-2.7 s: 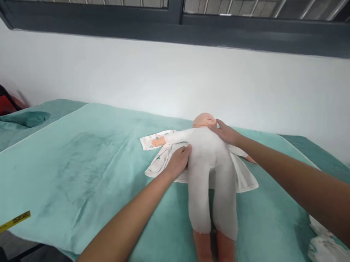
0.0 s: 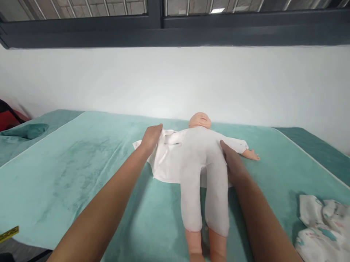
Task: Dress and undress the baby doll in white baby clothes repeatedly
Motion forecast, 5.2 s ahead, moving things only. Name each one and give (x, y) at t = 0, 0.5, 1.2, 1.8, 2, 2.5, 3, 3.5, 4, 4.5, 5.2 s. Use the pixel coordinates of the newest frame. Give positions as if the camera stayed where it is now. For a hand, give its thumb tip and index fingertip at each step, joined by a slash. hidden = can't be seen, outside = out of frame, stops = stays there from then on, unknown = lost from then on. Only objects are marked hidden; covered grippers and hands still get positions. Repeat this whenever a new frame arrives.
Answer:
baby doll with white cloth body: (203, 154) (192, 154) (191, 155) (189, 156) (190, 156) (190, 156) (189, 165) (178, 170) (168, 174) (183, 169) (178, 163)
white printed baby shirt: (171, 156) (165, 153) (180, 155) (174, 154) (173, 153) (176, 155) (209, 167) (203, 162) (211, 160) (212, 160) (184, 152)
left hand: (163, 126)/(159, 134) (185, 131)/(185, 139) (142, 155)/(141, 146) (130, 151)/(131, 143) (145, 158)/(147, 151) (161, 186)/(161, 188) (214, 141)/(222, 130) (203, 134)/(210, 133) (197, 136)/(201, 134) (216, 141)/(217, 138) (160, 150)/(160, 150)
right hand: (221, 142)/(211, 144) (206, 146)/(204, 142) unknown

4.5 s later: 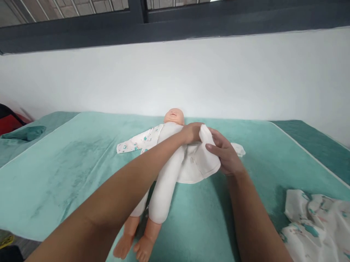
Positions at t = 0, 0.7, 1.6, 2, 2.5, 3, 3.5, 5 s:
baby doll with white cloth body: (170, 166) (163, 160) stops
white printed baby shirt: (197, 156) (163, 151) (152, 154) (139, 156) (146, 156) (161, 154) (174, 150) (154, 157)
left hand: (203, 137)/(205, 134) (146, 147)/(146, 148) (142, 161)/(143, 163) (139, 159)/(141, 164) (142, 158)/(144, 160) (143, 161)/(145, 156) (136, 158)/(137, 154) (144, 158)/(145, 151)
right hand: (206, 145)/(203, 129) (190, 145)/(191, 156) (194, 151)/(198, 149) (175, 179)/(179, 168) (197, 169)/(198, 168) (217, 155)/(223, 152) (233, 150)/(237, 146) (186, 184)/(187, 182)

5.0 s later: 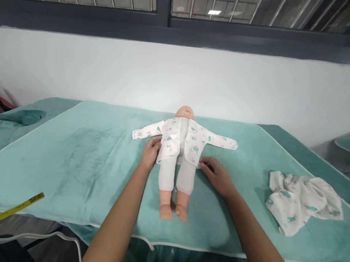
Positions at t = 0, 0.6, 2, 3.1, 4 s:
white printed baby shirt: (182, 140) (199, 139) stops
white printed baby pants: (301, 199) (301, 199) (217, 175) (205, 200) (176, 203)
left hand: (162, 145)/(162, 139) (164, 162)/(161, 150) (170, 167)/(168, 158) (229, 151)/(211, 127) (190, 151)/(188, 144)
right hand: (201, 165)/(199, 165) (235, 204)/(233, 193) (238, 191)/(235, 186) (222, 133)/(212, 136) (194, 191)/(181, 181)

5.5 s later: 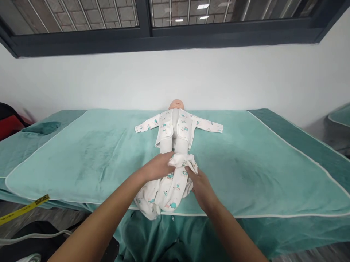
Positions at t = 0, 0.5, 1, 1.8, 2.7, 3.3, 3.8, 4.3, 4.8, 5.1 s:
white printed baby pants: (168, 185) (172, 171) (177, 174) (177, 162) (173, 158) (172, 156) (174, 151) (177, 151) (173, 166) (173, 176)
left hand: (177, 167)/(181, 164) (185, 148)/(186, 140) (189, 160)/(192, 149) (184, 136)/(182, 131) (180, 128)/(178, 126) (174, 128)/(174, 127) (170, 131)/(173, 131) (172, 140)/(174, 139) (168, 152)/(171, 152) (164, 171)/(163, 167)
right hand: (185, 166)/(181, 164) (191, 151)/(190, 150) (195, 154)/(192, 150) (194, 144)/(192, 142) (179, 135)/(178, 130) (172, 148)/(168, 143) (170, 141)/(165, 139) (169, 135)/(167, 136) (166, 153)/(165, 151) (169, 160)/(174, 159)

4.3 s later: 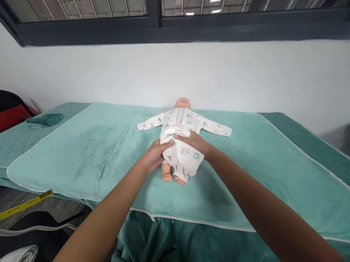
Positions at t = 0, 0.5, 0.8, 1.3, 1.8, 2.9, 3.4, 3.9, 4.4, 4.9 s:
white printed baby shirt: (182, 120) (182, 120) (182, 120) (182, 120) (182, 120) (182, 120) (179, 120) (178, 128) (176, 124) (176, 124)
white printed baby pants: (180, 154) (175, 170) (174, 180) (173, 178) (173, 167) (173, 160) (175, 160) (175, 160) (174, 166) (175, 161)
left hand: (176, 143)/(178, 141) (171, 156)/(174, 155) (165, 176)/(164, 171) (164, 174)/(166, 171) (158, 157)/(159, 159) (158, 143)/(157, 138) (169, 135)/(171, 135) (153, 138)/(152, 137) (163, 154)/(161, 155) (170, 145)/(168, 142)
right hand: (174, 137)/(170, 138) (168, 156)/(168, 153) (171, 164)/(177, 162) (168, 165)/(175, 163) (173, 164)/(168, 158) (174, 147)/(175, 145) (183, 135)/(184, 134) (218, 144)/(220, 145) (185, 157)/(187, 157) (188, 140)/(182, 140)

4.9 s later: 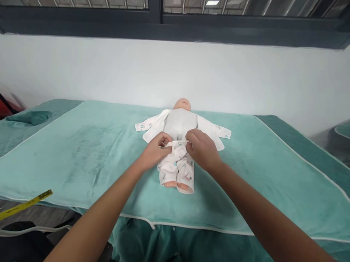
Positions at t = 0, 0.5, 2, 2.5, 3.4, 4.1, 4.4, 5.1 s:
white printed baby pants: (177, 164) (177, 165) (182, 158) stops
left hand: (173, 148)/(171, 145) (165, 150)/(159, 155) (169, 131)/(167, 129) (167, 131)/(166, 128) (167, 128)/(167, 126) (171, 130)/(171, 126) (170, 129)/(169, 126) (172, 119)/(172, 122)
right hand: (191, 143)/(185, 143) (197, 144)/(191, 130) (189, 135)/(187, 131) (198, 131)/(199, 128) (196, 130)/(196, 129) (190, 129)/(188, 125) (194, 127)/(193, 126) (191, 117)/(190, 119)

